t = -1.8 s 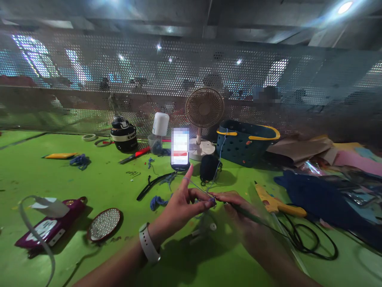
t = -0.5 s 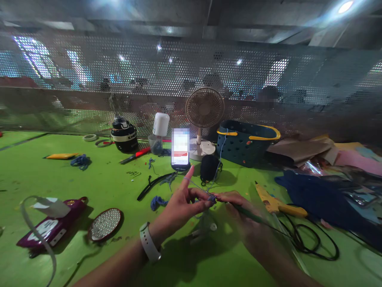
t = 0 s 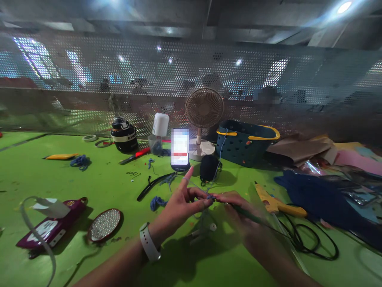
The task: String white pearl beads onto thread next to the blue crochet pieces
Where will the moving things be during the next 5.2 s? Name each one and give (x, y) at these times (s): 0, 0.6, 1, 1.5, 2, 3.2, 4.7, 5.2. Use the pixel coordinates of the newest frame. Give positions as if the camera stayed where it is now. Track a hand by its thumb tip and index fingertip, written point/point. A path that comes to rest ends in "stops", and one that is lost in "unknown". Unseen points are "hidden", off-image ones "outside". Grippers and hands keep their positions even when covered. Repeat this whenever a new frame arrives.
left hand: (211, 202)/(192, 169) (211, 202)/(191, 169) (211, 203)/(192, 166) (210, 203)/(191, 166) (209, 202)/(191, 167) (206, 206)/(196, 165) (210, 204)/(200, 170) (210, 207)/(194, 168)
right hand: (225, 205)/(218, 202) (225, 205)/(218, 201) (229, 204)/(221, 201) (229, 205)/(222, 201) (228, 206)/(221, 204) (225, 205)/(216, 205) (220, 215)/(213, 203) (227, 210)/(220, 202)

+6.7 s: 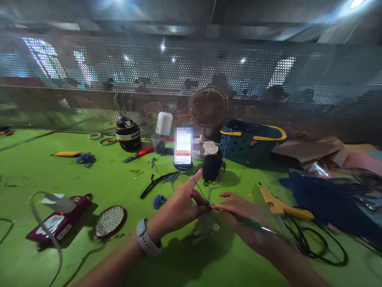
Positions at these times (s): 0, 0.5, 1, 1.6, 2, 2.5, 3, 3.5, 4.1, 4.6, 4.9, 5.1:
green-handled crochet hook: (245, 221) hidden hidden hidden hidden (242, 218) (246, 216) (250, 212) (248, 208) (236, 219) (242, 222) (237, 216)
small blue crochet piece: (208, 206) (208, 204) (209, 201) (211, 198) (218, 212) (209, 205) (207, 206) (208, 207) (213, 200) (216, 200) (216, 205) (210, 205)
left hand: (210, 211)/(202, 170) (200, 203)/(204, 173) (205, 201)/(199, 170) (212, 200)/(195, 168) (218, 216)/(198, 175) (207, 209)/(197, 172) (206, 210)/(203, 174) (207, 212)/(205, 174) (217, 203)/(207, 175) (221, 203)/(202, 169) (216, 210)/(213, 180) (210, 207)/(212, 179)

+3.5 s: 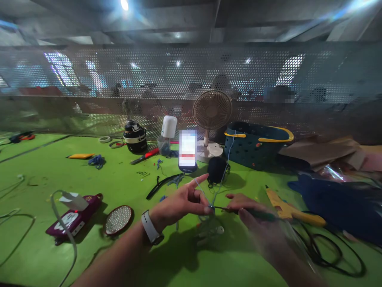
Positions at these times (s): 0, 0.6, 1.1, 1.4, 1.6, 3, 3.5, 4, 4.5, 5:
green-handled crochet hook: (254, 214) (252, 210) (239, 221) (245, 223) (240, 217) (237, 221) (228, 227) (227, 217) (228, 218) (221, 209)
small blue crochet piece: (212, 208) (217, 202) (219, 201) (219, 207) (214, 206) (207, 205) (208, 212) (204, 203) (207, 205) (207, 201)
left hand: (210, 213)/(209, 176) (220, 205)/(211, 177) (224, 204)/(206, 171) (219, 211)/(216, 182) (213, 209)/(215, 181) (209, 205)/(206, 186) (212, 212)/(208, 193) (205, 199)/(207, 190) (207, 199)/(207, 188) (208, 204)/(206, 190)
right hand: (235, 210)/(230, 209) (232, 202)/(227, 203) (228, 212)/(223, 207) (232, 219)/(225, 214) (236, 220)/(229, 215) (219, 214)/(214, 211) (215, 221)/(207, 215) (211, 212)/(208, 207) (216, 212)/(211, 206) (212, 210)/(209, 198)

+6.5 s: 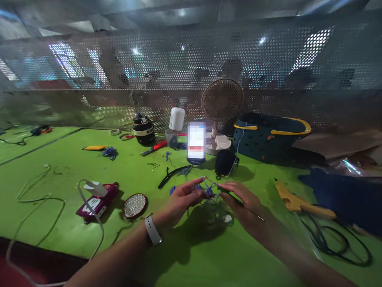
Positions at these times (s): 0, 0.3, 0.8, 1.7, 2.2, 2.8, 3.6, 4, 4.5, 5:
green-handled crochet hook: (235, 199) (234, 198) (233, 192) (236, 194) (224, 201) (217, 200) stops
small blue crochet piece: (209, 192) (207, 189) (206, 180) (199, 171) hidden hidden hidden hidden hidden hidden
round dish of white pearl beads: (135, 206) (135, 206) (135, 206) (135, 206) (135, 206) (135, 206) hidden hidden (179, 212) (179, 212)
left hand: (206, 192)/(205, 179) (207, 191)/(206, 181) (211, 182)/(206, 175) (203, 175)/(201, 170) (192, 176)/(195, 168) (138, 219)/(147, 192) (152, 228)/(152, 201) (196, 234)/(193, 203) (185, 185)/(187, 175) (180, 178)/(182, 170)
right hand: (221, 194)/(217, 186) (220, 194)/(215, 187) (220, 189)/(217, 187) (225, 187)/(220, 181) (226, 196)/(214, 193) (223, 198)/(214, 193) (231, 188)/(224, 186) (229, 178)/(223, 179) (211, 140)/(211, 138) (207, 141)/(208, 142)

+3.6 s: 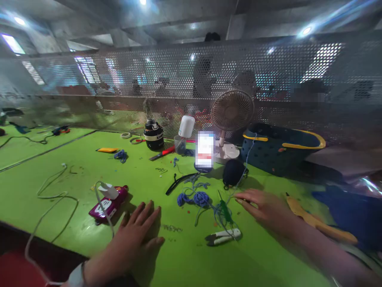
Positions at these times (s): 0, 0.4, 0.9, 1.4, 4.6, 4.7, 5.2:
left hand: (159, 235)/(160, 207) (204, 246)/(201, 212) (193, 194)/(196, 183) (189, 186)/(192, 178) (202, 200)/(200, 199) (197, 220)/(195, 213) (184, 219)/(187, 225)
right hand: (241, 200)/(233, 197) (239, 190)/(232, 190) (219, 149)/(219, 147) (215, 149)/(216, 150) (262, 192)/(258, 187) (245, 198)/(245, 197) (236, 202)/(236, 200)

